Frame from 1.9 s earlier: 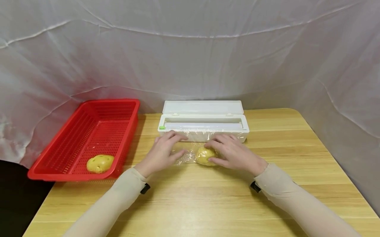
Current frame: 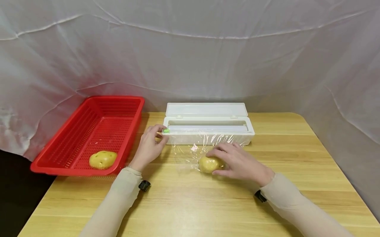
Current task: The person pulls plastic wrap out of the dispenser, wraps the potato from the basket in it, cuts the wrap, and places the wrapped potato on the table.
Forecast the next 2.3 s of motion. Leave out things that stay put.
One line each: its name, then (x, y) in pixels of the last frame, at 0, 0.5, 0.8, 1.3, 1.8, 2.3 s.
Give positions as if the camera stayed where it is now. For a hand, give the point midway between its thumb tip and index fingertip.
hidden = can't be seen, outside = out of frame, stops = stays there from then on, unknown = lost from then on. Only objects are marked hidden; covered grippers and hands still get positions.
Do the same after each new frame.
yellow potato: (211, 164) (211, 167) (211, 171) (213, 176) stops
right hand: (211, 166) (210, 168) (210, 173) (210, 179) (207, 173) (186, 135)

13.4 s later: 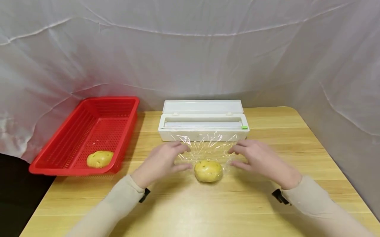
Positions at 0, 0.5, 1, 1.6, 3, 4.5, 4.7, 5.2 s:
yellow potato: (208, 171) (209, 171) (209, 171) (209, 171) (209, 171) (209, 181) (209, 184) (208, 180)
clear plastic wrap sheet: (207, 151) (209, 150) (210, 149) (210, 150) (212, 154) (212, 162) (210, 164) (208, 161)
left hand: (192, 157) (208, 171) (208, 170) (208, 170) (208, 170) (207, 180) (208, 183) (206, 179)
right hand: (232, 157) (244, 139) (241, 137) (243, 141) (246, 149) (207, 156) (203, 155) (211, 155)

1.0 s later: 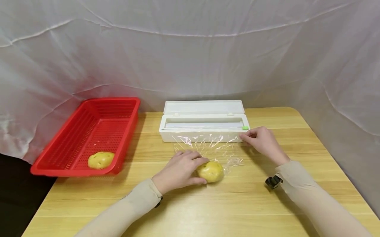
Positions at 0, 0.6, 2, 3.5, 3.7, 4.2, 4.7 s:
yellow potato: (210, 172) (210, 172) (209, 172) (210, 182) (210, 185) (209, 181) (208, 177)
clear plastic wrap sheet: (211, 150) (211, 151) (213, 155) (213, 163) (211, 165) (208, 162) (207, 158)
left hand: (209, 171) (209, 171) (209, 171) (208, 181) (209, 184) (207, 180) (204, 174)
right hand: (242, 138) (244, 142) (247, 149) (208, 157) (204, 155) (212, 156) (213, 175)

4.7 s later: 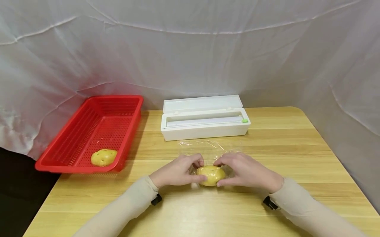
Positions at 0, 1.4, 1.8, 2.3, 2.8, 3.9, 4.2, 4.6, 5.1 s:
yellow potato: (211, 176) (209, 172) (208, 169) (208, 166) (207, 163) (207, 155) (206, 153) (206, 150) (205, 149)
clear plastic wrap sheet: (210, 157) (209, 160) (208, 160) (207, 161) (207, 161) (207, 155) (205, 154) (203, 151) (202, 150)
left hand: (206, 173) (204, 162) (206, 168) (202, 165) (202, 164) (200, 150) (196, 149) (192, 147) (192, 149)
right hand: (216, 175) (217, 165) (215, 160) (215, 167) (215, 163) (214, 153) (214, 151) (213, 150) (211, 148)

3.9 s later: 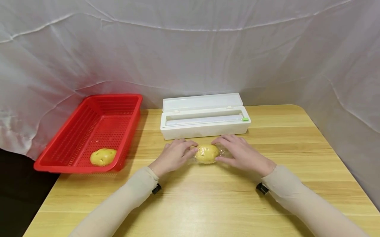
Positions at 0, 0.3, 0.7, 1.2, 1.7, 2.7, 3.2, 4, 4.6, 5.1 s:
left hand: (200, 149) (196, 148) (191, 146) (192, 148) (187, 157) (184, 148) (192, 143) (193, 143) (205, 154) (205, 154)

